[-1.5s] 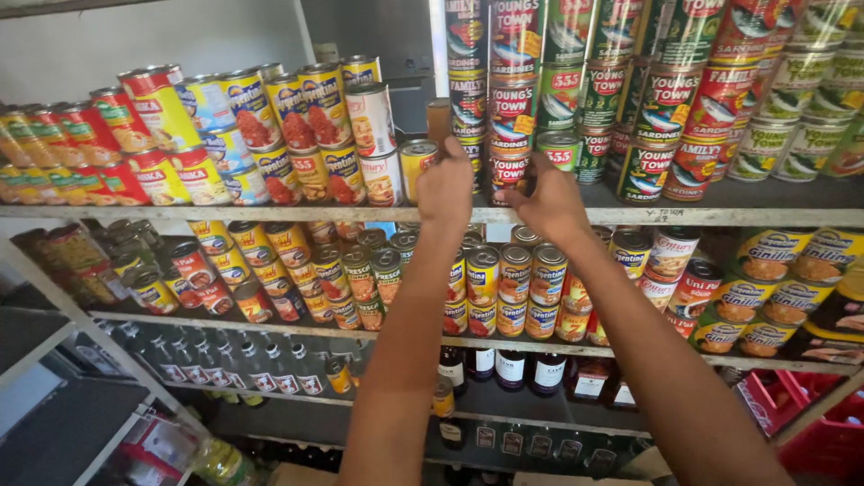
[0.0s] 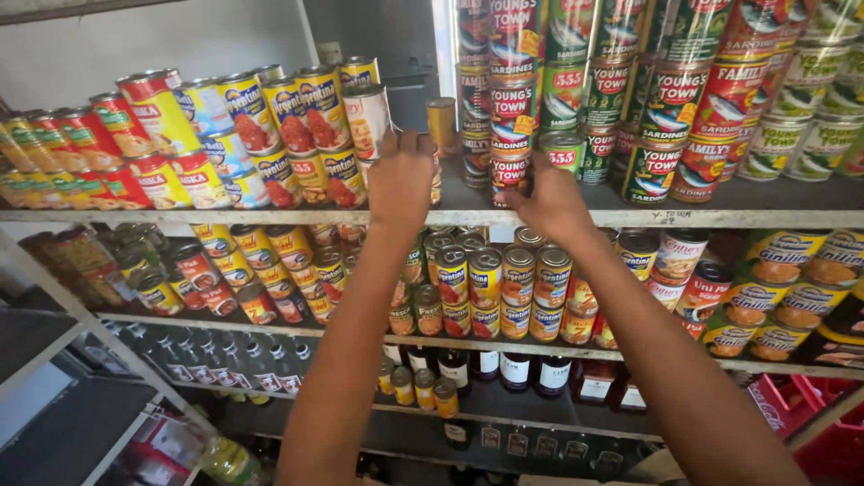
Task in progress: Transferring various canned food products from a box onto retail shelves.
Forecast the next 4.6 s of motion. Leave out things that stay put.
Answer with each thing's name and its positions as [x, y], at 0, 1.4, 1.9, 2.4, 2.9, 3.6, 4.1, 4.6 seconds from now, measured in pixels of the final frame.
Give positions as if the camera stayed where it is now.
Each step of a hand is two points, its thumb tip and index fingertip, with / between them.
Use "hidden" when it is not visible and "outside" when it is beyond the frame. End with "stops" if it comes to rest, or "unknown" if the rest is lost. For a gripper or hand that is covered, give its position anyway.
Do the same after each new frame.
yellow 555 can: [432, 180] [464, 178] [531, 181] [519, 170] [520, 168] [502, 170] [493, 172] [495, 172]
stack of red Young's Town sardine cans: [512, 115] [472, 106] [472, 106] [467, 105] [445, 108] stops
left hand: [434, 169]/[422, 150] [461, 151]/[453, 141] [487, 174]/[420, 125] [486, 180]/[450, 167] [471, 178]/[449, 180] [470, 175]/[424, 163] [467, 174]/[426, 165] [459, 176]/[436, 175]
right hand: [499, 199]/[519, 165] [460, 196]/[491, 139] [506, 200]/[538, 171] [492, 193]/[529, 159] [497, 194]/[526, 155] [480, 195]/[507, 161] [470, 202]/[508, 143] [470, 203]/[510, 140]

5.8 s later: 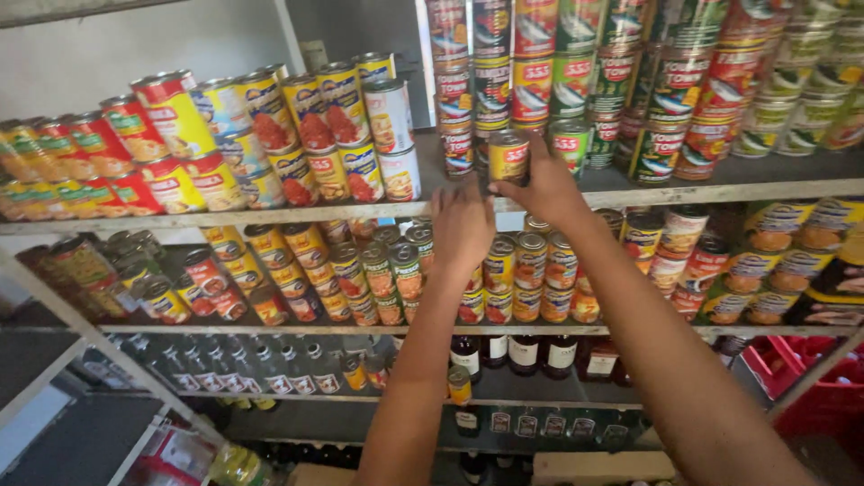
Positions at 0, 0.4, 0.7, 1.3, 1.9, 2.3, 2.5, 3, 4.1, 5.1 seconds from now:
yellow 555 can: [508, 159] [510, 157] [510, 157] [516, 157] [505, 155] [536, 156] [540, 154] [545, 179] hidden hidden
left hand: [490, 200]/[469, 173] [512, 209]/[481, 169] [608, 251]/[602, 202] [544, 173]/[487, 135] [519, 175]/[479, 140] [551, 176]/[516, 144] [557, 176]/[520, 144] [596, 341]/[590, 315] outside outside
right hand: [490, 188]/[523, 124] [544, 202]/[573, 141] [615, 221]/[624, 179] [581, 178]/[618, 129] [583, 170]/[623, 131] [569, 176]/[613, 139] [574, 176]/[615, 143] [634, 316]/[654, 285] outside outside

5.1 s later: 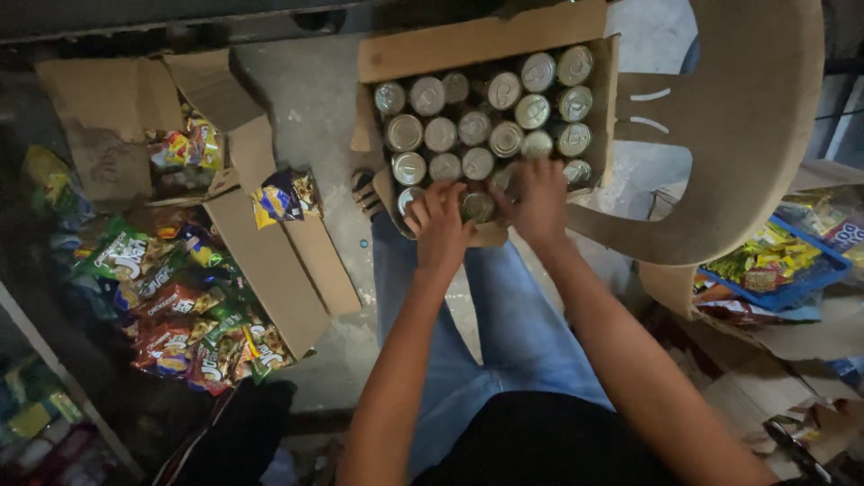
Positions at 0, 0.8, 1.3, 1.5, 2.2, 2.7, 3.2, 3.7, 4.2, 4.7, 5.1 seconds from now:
red-labelled can with silver lid: hidden hidden hidden hidden [408, 181] [411, 178] [413, 179] [407, 180] [391, 169] [407, 182] [413, 191]
can with plain silver lid: [404, 132] [404, 132] [394, 136] [399, 138] [384, 114] stops
can with silver pull-tab lid: [427, 94] [427, 94] [427, 94] [418, 110] [422, 106] stops
left hand: [473, 225]/[458, 186] [485, 207]/[487, 181] [410, 155]/[387, 118] [413, 163]/[399, 120] [390, 139]/[371, 94] [421, 192]/[397, 167] [426, 193]/[402, 170] [423, 193]/[399, 164] [392, 194]/[379, 145] [414, 202]/[413, 174] [492, 195]/[497, 166]
right hand: [494, 191]/[515, 166] [539, 192]/[534, 168] [442, 133]/[433, 86] [418, 135]/[419, 88] [414, 133]/[428, 85] [423, 159]/[436, 119] [470, 151]/[463, 120] [478, 153]/[472, 113] [440, 203]/[438, 157] [487, 163]/[490, 157] [559, 140]/[592, 88]

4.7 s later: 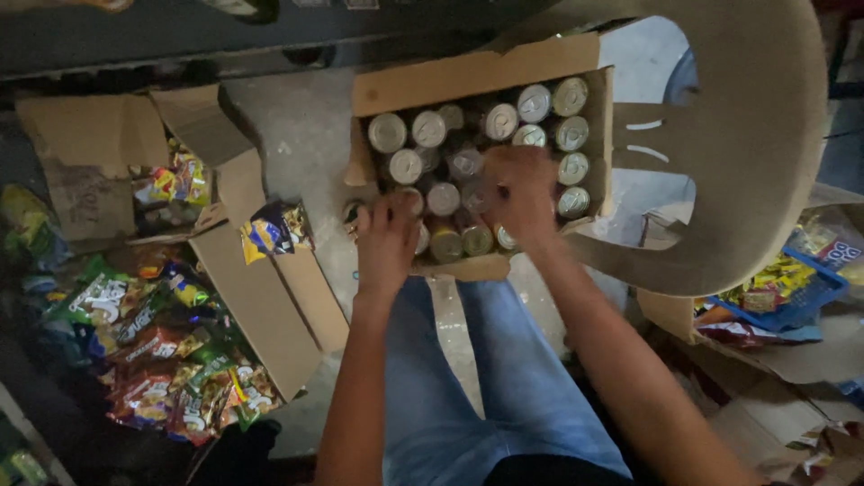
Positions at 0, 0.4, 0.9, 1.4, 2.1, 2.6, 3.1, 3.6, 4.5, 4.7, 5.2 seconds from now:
black Family's sardine can: hidden [583, 132] [621, 186] [601, 190] hidden hidden hidden hidden hidden hidden hidden
black Family's sardine can: hidden hidden hidden hidden hidden hidden hidden hidden [545, 208] [556, 220] [555, 236]
red-labelled can with silver lid: [408, 204] [436, 232] [436, 232] [436, 232] [436, 232] [436, 232] [436, 232] [436, 232] [436, 232] [436, 232] hidden
left hand: [414, 224]/[413, 196] [495, 216]/[500, 187] [601, 222]/[576, 144] [540, 218]/[518, 147] unknown
right hand: [489, 183]/[491, 177] [560, 159]/[593, 107] [624, 186]/[665, 143] [589, 258]/[610, 146] unknown

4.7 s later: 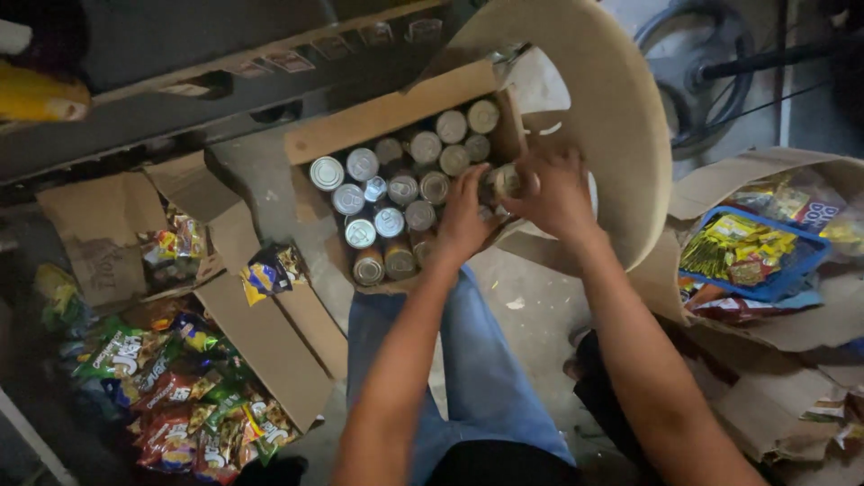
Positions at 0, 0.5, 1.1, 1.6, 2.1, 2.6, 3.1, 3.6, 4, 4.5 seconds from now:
black Family's sardine can: [504, 184] [441, 199] hidden hidden hidden hidden hidden hidden hidden hidden
left hand: [503, 210]/[485, 164] [474, 254]/[403, 140] unknown
right hand: [505, 204]/[522, 164] [437, 259]/[435, 188] unknown

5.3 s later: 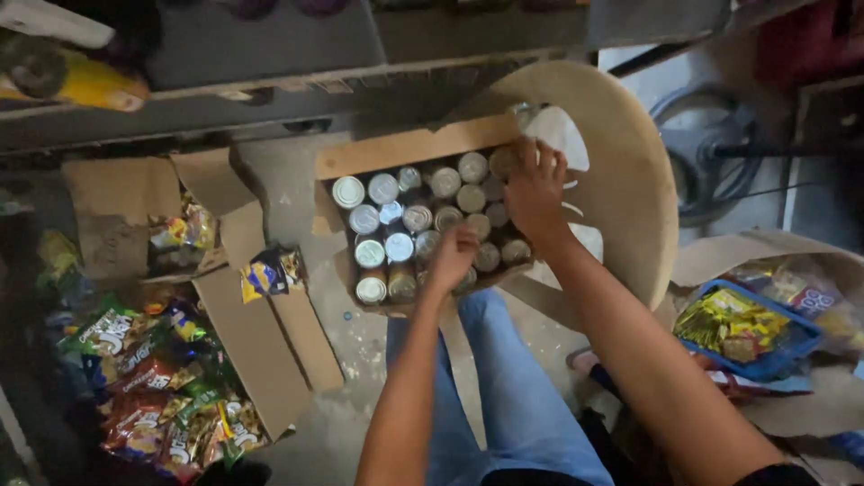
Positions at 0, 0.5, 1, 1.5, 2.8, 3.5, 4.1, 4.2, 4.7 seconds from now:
black Family's sardine can: [505, 163] [482, 193] [441, 199] outside hidden hidden hidden hidden hidden
left hand: [472, 243]/[473, 228] [495, 211]/[463, 174] [464, 225]/[410, 174] [120, 226]/outside unknown
right hand: [511, 183]/[512, 159] [489, 209]/[505, 154] [446, 227]/[448, 200] [46, 213]/outside unknown

